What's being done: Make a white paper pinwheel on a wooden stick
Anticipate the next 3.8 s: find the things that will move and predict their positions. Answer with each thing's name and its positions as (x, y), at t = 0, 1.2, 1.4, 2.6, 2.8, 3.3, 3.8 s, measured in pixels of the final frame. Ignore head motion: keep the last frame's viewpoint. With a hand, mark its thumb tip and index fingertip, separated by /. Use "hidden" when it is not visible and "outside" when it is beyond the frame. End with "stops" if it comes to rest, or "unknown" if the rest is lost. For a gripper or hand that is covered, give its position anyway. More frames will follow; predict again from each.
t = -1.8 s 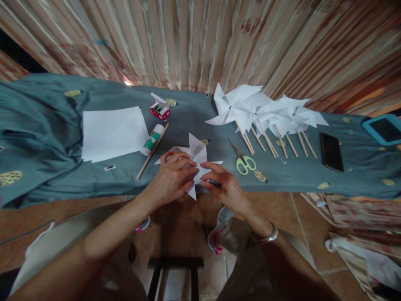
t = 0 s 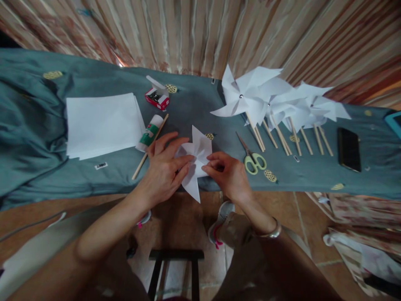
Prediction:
right hand: (204, 167)/(206, 161) (204, 166)/(207, 163) (204, 167)/(206, 162) (220, 150)/(217, 144) (223, 150)/(220, 143) (201, 166)/(193, 163) (201, 162)/(193, 162)

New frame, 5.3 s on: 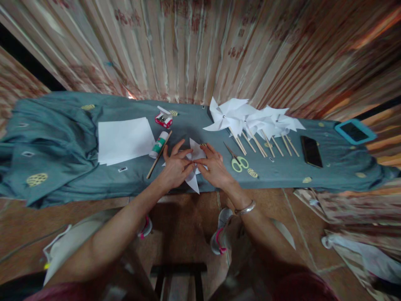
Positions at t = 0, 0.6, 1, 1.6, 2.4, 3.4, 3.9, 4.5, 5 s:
white paper pinwheel: (194, 162) (194, 162) (194, 162) (189, 164) (191, 163) (193, 157) (193, 159) (194, 153) (193, 153)
left hand: (194, 164)/(196, 167) (196, 166)/(198, 167) (179, 153)/(185, 153) (167, 157)/(175, 160) (175, 171)/(177, 167) (181, 160)/(175, 151) (194, 159)/(195, 157) (194, 156)/(194, 153) (195, 154)/(194, 149)
right hand: (198, 165)/(193, 165) (199, 165)/(193, 165) (197, 168)/(194, 165) (190, 171)/(186, 165) (193, 180)/(191, 166) (200, 167)/(193, 155) (199, 172)/(195, 155) (202, 166)/(201, 163) (202, 164)/(202, 168)

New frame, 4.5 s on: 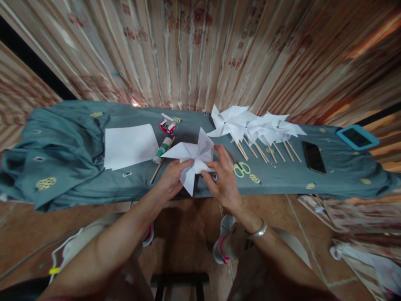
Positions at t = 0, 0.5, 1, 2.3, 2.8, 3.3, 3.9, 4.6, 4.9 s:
white paper pinwheel: (197, 159) (195, 159) (195, 159) (121, 130) (98, 130) (97, 135) (105, 135) (114, 131) (129, 130)
small metal thumbtack: hidden hidden hidden hidden hidden hidden hidden (176, 127) (183, 147)
left hand: (196, 161)/(196, 159) (198, 160)/(197, 155) (199, 160)/(195, 154) (121, 131)/(111, 120) (100, 129)/(92, 123) (97, 134)/(88, 123) (105, 134)/(101, 128) (117, 132)/(108, 124) (134, 132)/(125, 126)
right hand: (204, 172)/(203, 168) (204, 169)/(204, 173) (203, 170)/(203, 174) (183, 157)/(177, 155) (166, 125)/(165, 126) (163, 122)/(164, 127) (165, 124)/(162, 126) (175, 126)/(178, 131) (184, 141)/(186, 143)

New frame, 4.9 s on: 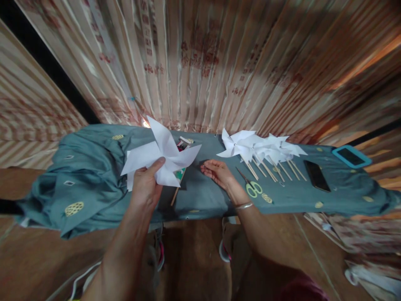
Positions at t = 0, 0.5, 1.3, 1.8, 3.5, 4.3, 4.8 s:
white paper pinwheel: (163, 157) (170, 156) (196, 159) (215, 159) (225, 164) (225, 169) (225, 170)
small metal thumbtack: (202, 168) (209, 171) (218, 168) (221, 172) (227, 172) stops
left hand: (167, 158)/(160, 154) (173, 157)/(166, 150) (198, 162)/(194, 161) (215, 164)/(214, 162) (226, 169)/(223, 165) (229, 171)/(225, 165) (228, 173)/(226, 169)
right hand: (203, 163)/(204, 164) (210, 168)/(210, 166) (222, 170)/(218, 168) (223, 173)/(221, 171) (228, 174)/(228, 175) stops

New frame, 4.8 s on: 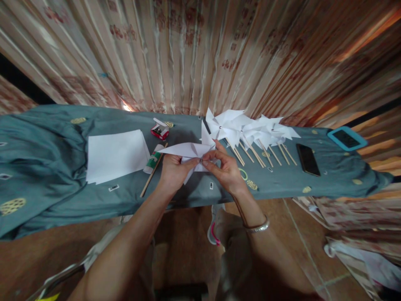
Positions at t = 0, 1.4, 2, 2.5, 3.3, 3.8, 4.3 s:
left hand: (201, 160)/(200, 155) (198, 161)/(193, 158) (197, 162)/(192, 158) (197, 162)/(192, 159) (192, 161)/(191, 158) stops
right hand: (202, 161)/(203, 163) (197, 161)/(198, 163) (194, 161)/(222, 134) (194, 161)/(209, 137) (195, 160)/(205, 142) (195, 162)/(203, 143) (195, 162)/(202, 144)

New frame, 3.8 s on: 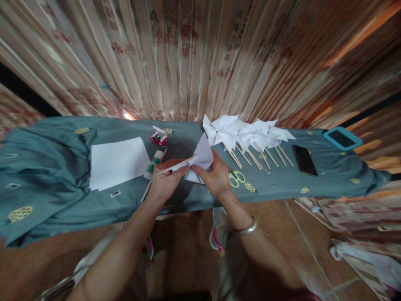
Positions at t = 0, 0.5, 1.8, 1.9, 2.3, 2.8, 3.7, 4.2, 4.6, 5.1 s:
white paper pinwheel: (190, 163) (190, 164) (191, 164) (191, 164) (190, 164) (187, 168) (202, 160) (201, 153) (192, 163) (196, 170)
wooden stick: (152, 178) (152, 178) (152, 178) (152, 178) (152, 178) (152, 178) (152, 178) (154, 178) (150, 161) (179, 168)
small metal thumbtack: hidden hidden hidden hidden hidden hidden (202, 161) (202, 154) (193, 166) (204, 169)
left hand: (190, 166)/(190, 162) (190, 166)/(188, 164) (192, 168)/(188, 167) (191, 167)/(188, 167) (190, 168)/(187, 166) (186, 173)/(185, 169) (157, 165)/(160, 154) (162, 159)/(163, 159) (166, 154)/(169, 154) (185, 155)/(184, 156)
right hand: (192, 166)/(200, 148) (192, 166)/(199, 149) (193, 166)/(199, 153) (194, 166)/(199, 152) (193, 167)/(198, 154) (189, 170)/(195, 158) (203, 159)/(207, 152) (202, 152)/(207, 148) (195, 164)/(197, 154) (201, 172)/(201, 153)

